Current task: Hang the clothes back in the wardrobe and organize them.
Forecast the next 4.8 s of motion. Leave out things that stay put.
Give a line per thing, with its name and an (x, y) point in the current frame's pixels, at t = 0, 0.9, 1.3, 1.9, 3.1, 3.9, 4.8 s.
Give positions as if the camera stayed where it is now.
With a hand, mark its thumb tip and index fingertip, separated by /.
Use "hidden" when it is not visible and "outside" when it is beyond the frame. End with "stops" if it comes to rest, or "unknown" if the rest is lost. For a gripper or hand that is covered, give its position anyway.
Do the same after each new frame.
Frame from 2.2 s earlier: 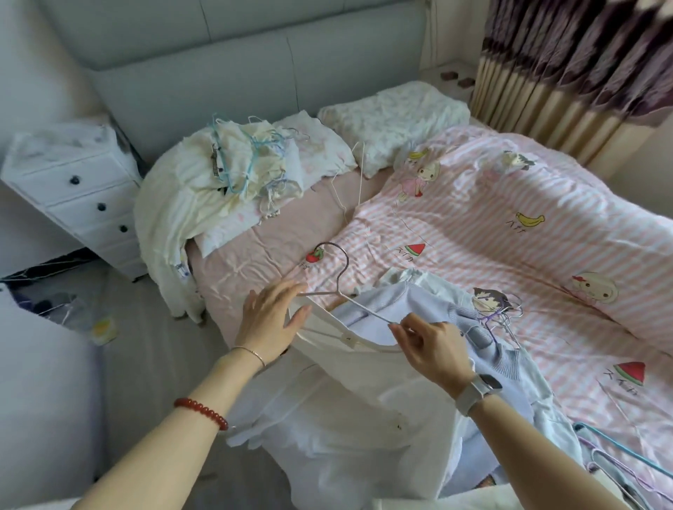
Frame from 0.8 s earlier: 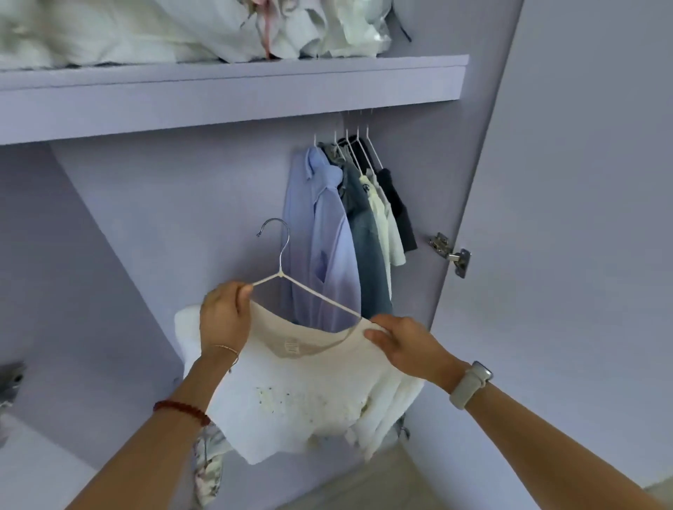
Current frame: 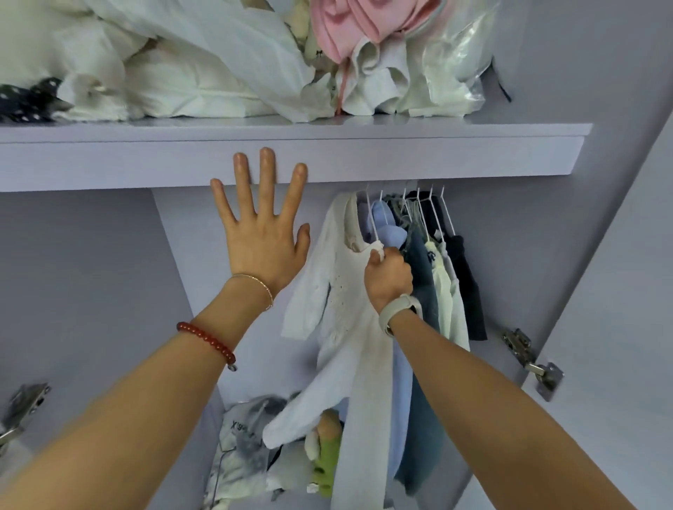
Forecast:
white long-sleeved top on hanger: (347, 326) (363, 323) stops
left hand: (303, 221)/(293, 161) (310, 346)/(306, 298) outside unknown
right hand: (377, 250)/(383, 255) (400, 368)/(397, 337) outside unknown

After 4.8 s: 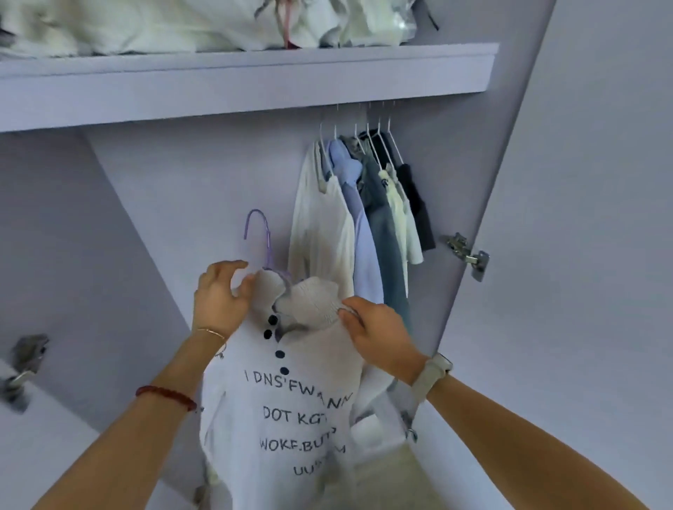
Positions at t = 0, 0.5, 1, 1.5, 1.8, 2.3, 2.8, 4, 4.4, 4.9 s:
grey lettered collared sweatshirt on hanger: (289, 394) (318, 269) (318, 258) (310, 251) stops
left hand: (251, 274)/(245, 265) (248, 139)/(232, 77) (263, 136)/(233, 79) (277, 218)/(266, 169) (359, 369)/(358, 333) outside unknown
right hand: (343, 308)/(340, 308) (329, 193)/(330, 191) (316, 189)/(322, 193) (333, 260)/(336, 230) (424, 387)/(431, 365) outside unknown

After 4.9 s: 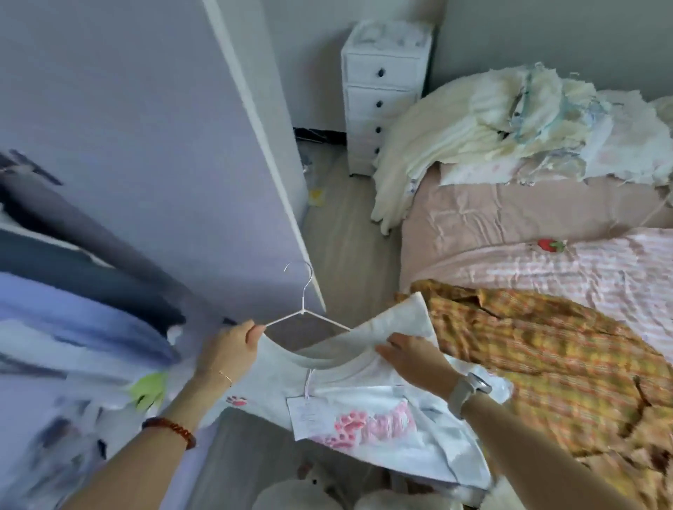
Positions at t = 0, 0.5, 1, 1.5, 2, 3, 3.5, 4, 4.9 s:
white paw-print T-shirt on hanger: (352, 410) (97, 418) outside outside outside outside stops
orange plaid shirt on hanger: (557, 368) (557, 368) (557, 368) (557, 368) (557, 368) (557, 368) (557, 368) (557, 368) (498, 407)
left hand: (262, 318)/(250, 337) outside outside unknown
right hand: (391, 356)/(385, 368) (107, 362)/(149, 356) outside outside outside (6, 296)/(16, 254) (461, 346)/(467, 325) outside outside

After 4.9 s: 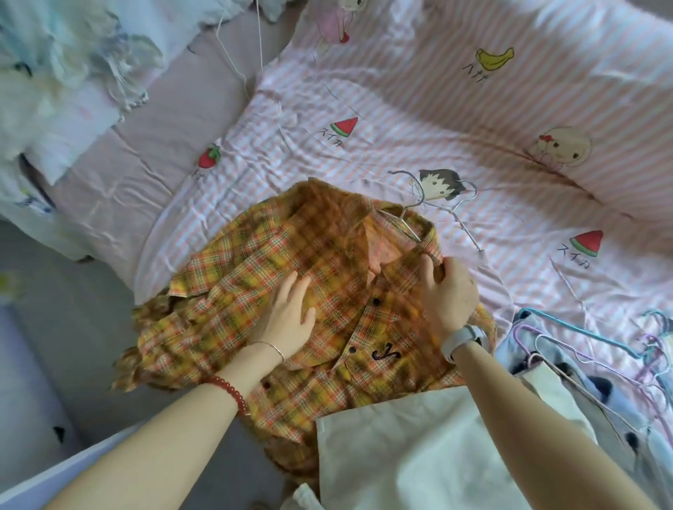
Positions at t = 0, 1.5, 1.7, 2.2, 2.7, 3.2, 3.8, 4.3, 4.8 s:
orange plaid shirt on hanger: (321, 310) outside outside outside hidden hidden hidden hidden hidden

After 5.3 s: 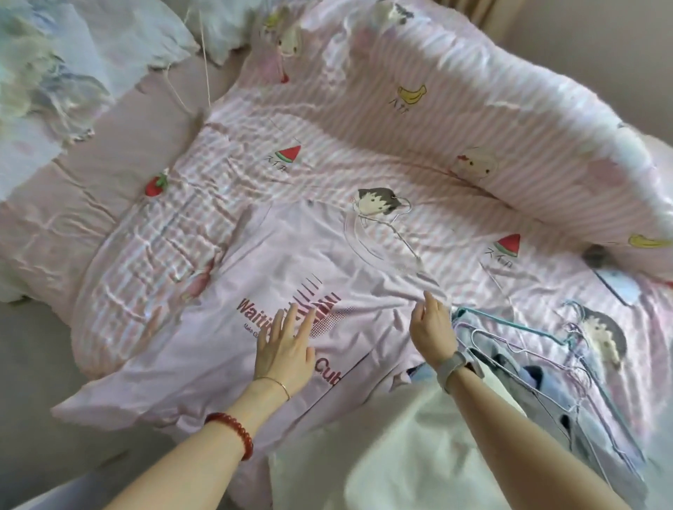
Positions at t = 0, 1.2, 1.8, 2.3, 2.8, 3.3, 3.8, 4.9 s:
pink printed T-shirt on hanger: (289, 326) (273, 362) outside outside hidden hidden hidden hidden
left hand: (308, 340)/(311, 302) (221, 226)/(203, 180) outside unknown
right hand: (420, 306)/(423, 292) (346, 243)/(379, 263) outside unknown

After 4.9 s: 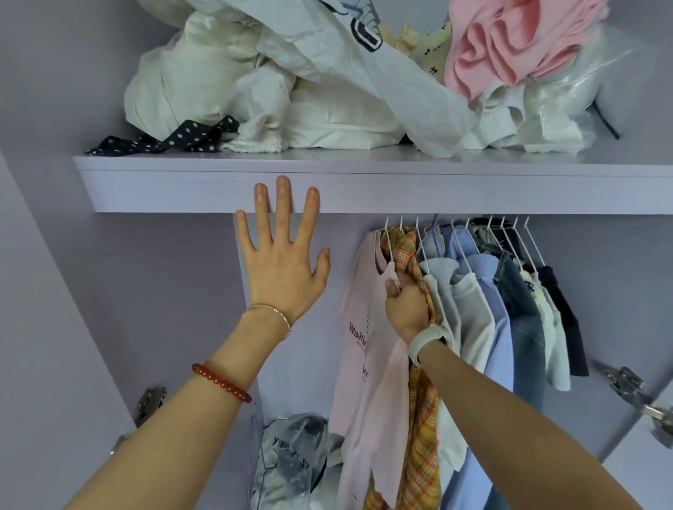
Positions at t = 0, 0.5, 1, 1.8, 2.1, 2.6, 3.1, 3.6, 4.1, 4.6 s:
pink printed T-shirt on hanger: (373, 368) (388, 393) stops
left hand: (321, 246)/(308, 188) (490, 446)/(492, 409) outside unknown
right hand: (393, 281)/(392, 274) (576, 479)/(573, 441) unknown

